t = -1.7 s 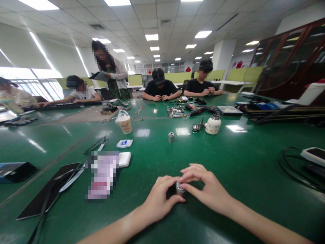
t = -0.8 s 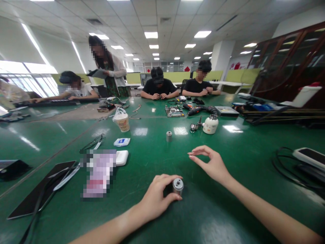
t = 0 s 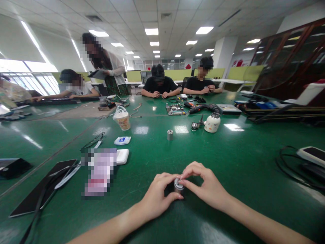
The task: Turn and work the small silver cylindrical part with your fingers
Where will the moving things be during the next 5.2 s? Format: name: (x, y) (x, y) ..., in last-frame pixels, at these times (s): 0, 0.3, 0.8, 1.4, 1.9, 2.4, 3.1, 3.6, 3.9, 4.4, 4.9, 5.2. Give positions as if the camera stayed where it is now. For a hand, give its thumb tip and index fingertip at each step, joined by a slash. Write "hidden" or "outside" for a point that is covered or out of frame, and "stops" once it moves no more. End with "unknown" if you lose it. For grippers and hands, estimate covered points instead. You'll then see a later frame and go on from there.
tiny metal ring: (179, 182) (185, 170) (184, 166) (182, 171) (179, 181) (181, 176) (182, 169) (188, 162) (179, 180) (189, 171) (189, 157) hidden
right hand: (182, 181)/(182, 181) (185, 172)/(186, 171) (186, 168)/(188, 166) (186, 171)/(187, 171) (181, 181)/(182, 182) (184, 178)/(185, 174) (186, 171)/(188, 173) (190, 164)/(188, 162) (182, 180)/(178, 179) (189, 172)/(187, 168) (191, 161)/(188, 159) (195, 160)/(191, 158)

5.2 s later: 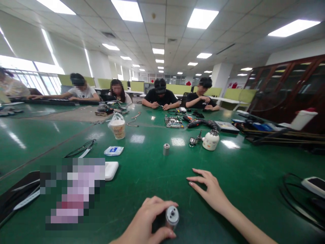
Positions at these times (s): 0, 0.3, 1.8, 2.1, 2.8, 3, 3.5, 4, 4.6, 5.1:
silver cylindrical motor: (172, 218) (172, 217) hidden (172, 220) (173, 216) (172, 218) (172, 220) (176, 206) (174, 212) (172, 213)
tiny metal ring: hidden hidden hidden hidden hidden (163, 192) (156, 187) (170, 195) (174, 203) (172, 206)
right hand: (192, 183)/(188, 179) (188, 183)/(185, 182) (175, 230)/(168, 199) (170, 237)/(166, 200) (172, 231)/(168, 216) (171, 233)/(166, 211) (173, 235)/(167, 211) (177, 215)/(171, 201) (174, 221)/(170, 208) (173, 223)/(170, 207)

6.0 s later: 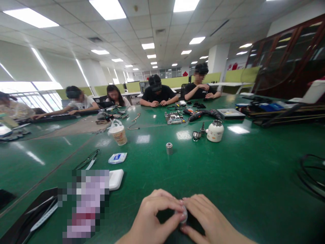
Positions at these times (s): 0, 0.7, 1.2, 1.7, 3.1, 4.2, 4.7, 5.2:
tiny metal ring: hidden hidden (172, 191) (167, 189) (165, 185) (180, 212) stops
left hand: (181, 213)/(186, 211) (180, 215)/(185, 200) (172, 194)/(176, 189) (164, 189)/(167, 185) (161, 186)/(165, 183) (180, 215)/(187, 211) (176, 213)/(184, 206) (177, 217)/(186, 209)

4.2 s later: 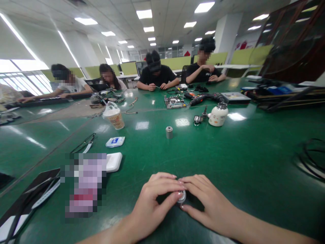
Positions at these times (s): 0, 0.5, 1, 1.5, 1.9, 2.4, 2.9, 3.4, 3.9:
tiny metal ring: (181, 192) (181, 191) (181, 191) (181, 191) (171, 177) (162, 166) (169, 169) (182, 189) (180, 190)
left hand: (180, 195)/(188, 191) (176, 193)/(184, 186) (177, 196)/(187, 190) (181, 194)/(185, 189) (181, 192)/(188, 188) (160, 167)/(162, 161) (166, 171)/(170, 168) (179, 189)/(183, 187) (180, 195)/(184, 183)

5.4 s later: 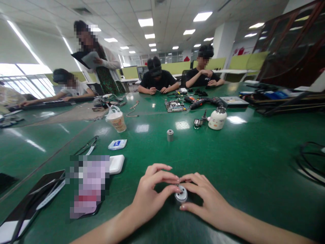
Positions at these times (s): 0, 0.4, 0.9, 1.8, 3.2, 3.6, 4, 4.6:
tiny metal ring: (178, 185) (179, 188) (181, 192) (188, 171) (183, 192) (194, 158) (189, 175) (183, 189)
left hand: (178, 185)/(178, 180) (181, 192)/(184, 186) (187, 211)/(186, 174) (190, 215)/(188, 194) (189, 211)/(189, 194) (189, 212)/(187, 190) (189, 213)/(187, 191) (188, 213)/(189, 193)
right hand: (181, 208)/(176, 191) (180, 208)/(176, 192) (183, 207)/(177, 188) (190, 171)/(187, 173) (185, 192)/(184, 189) (195, 160)/(197, 160) (190, 173)/(192, 174) (186, 187)/(185, 188)

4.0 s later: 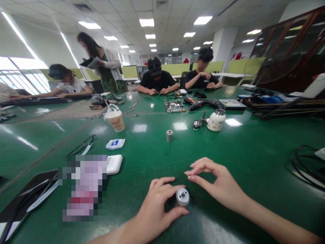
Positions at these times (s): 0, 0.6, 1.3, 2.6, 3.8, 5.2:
tiny metal ring: (188, 176) (183, 191) (193, 164) (183, 194) (189, 174) (183, 195)
right hand: (190, 174)/(192, 175) (186, 189)/(185, 190) (194, 166)/(198, 163) (188, 199)/(181, 188) (191, 173)/(195, 174) (183, 195)/(187, 183)

